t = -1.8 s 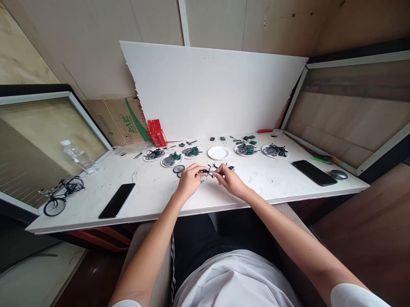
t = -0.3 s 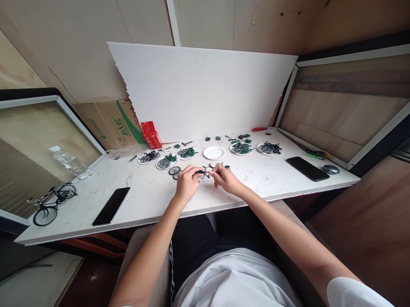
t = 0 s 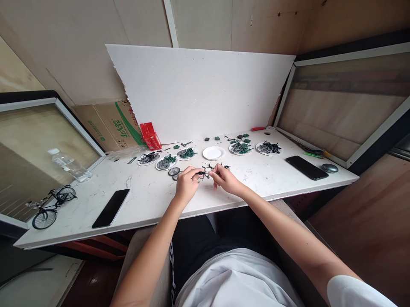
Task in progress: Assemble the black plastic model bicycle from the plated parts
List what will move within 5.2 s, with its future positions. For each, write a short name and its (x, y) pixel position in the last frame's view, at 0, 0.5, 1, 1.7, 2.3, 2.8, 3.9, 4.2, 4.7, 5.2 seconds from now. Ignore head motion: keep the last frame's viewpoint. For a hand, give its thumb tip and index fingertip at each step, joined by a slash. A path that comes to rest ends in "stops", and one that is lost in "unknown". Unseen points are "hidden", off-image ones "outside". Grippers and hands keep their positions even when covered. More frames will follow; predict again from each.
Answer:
black model bicycle frame: (205, 173) (206, 173) (205, 173) (205, 176) (202, 172) (204, 172) (175, 169) (178, 170) (180, 172) (182, 173)
black spoked model wheel: (174, 171) (174, 171) (174, 171) (174, 171) (174, 171) (174, 171) hidden hidden hidden (184, 175)
left hand: (197, 173)/(204, 171) (198, 175)/(206, 172) (203, 175)/(206, 172) (205, 176)/(207, 175) (203, 175)/(193, 161) (206, 175)/(205, 174) (181, 170)/(181, 171) (184, 173)/(183, 174) unknown
right hand: (208, 172)/(214, 176) (211, 169)/(217, 173) (217, 164)/(217, 174) (208, 173)/(208, 177) (211, 170)/(211, 171) (212, 171)/(212, 171) (228, 165)/(230, 170) stops

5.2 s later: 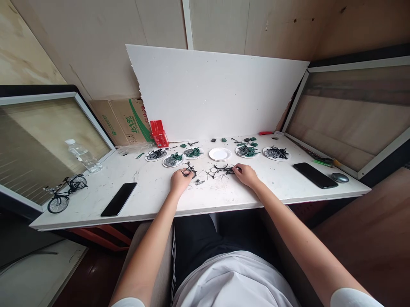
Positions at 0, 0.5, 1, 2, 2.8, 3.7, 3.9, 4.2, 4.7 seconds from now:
black model bicycle frame: (188, 171) (188, 171) (187, 170) (185, 172) (181, 168) (190, 165) (195, 167) stops
black spoked model wheel: (190, 173) hidden hidden (187, 174) (188, 174) (209, 166) (213, 163) (210, 166) (209, 167)
left hand: (193, 173)/(191, 175) (192, 172)/(191, 174) (189, 172)/(189, 174) (189, 174)/(185, 176) (188, 168)/(188, 170) (197, 165)/(199, 168) (201, 166)/(203, 170) (205, 169)/(205, 173) (208, 170)/(206, 173)
right hand: (234, 168)/(234, 171) (234, 168)/(234, 171) (234, 169)/(234, 172) (233, 169)/(234, 173) (234, 165)/(234, 169) (213, 165)/(214, 170) (215, 161)/(221, 170) (213, 164)/(218, 172) (212, 166)/(217, 174)

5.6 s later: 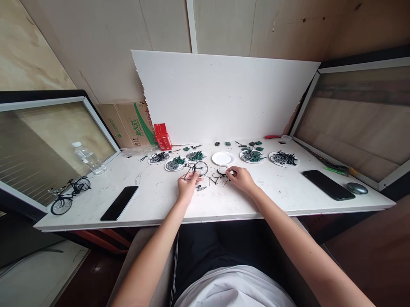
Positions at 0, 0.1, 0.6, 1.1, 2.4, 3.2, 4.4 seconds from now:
black model bicycle frame: (192, 171) (191, 172) (193, 172) (194, 172) (197, 174) (201, 174) (204, 176)
black spoked model wheel: (201, 168) (200, 169) (202, 170) (204, 170) (206, 171) (211, 173) (214, 177)
left hand: (200, 171)/(198, 175) (200, 171)/(198, 175) (202, 172)/(200, 175) (203, 172)/(202, 176) (206, 174)/(204, 178) (210, 176)/(207, 179) (214, 180)/(210, 182)

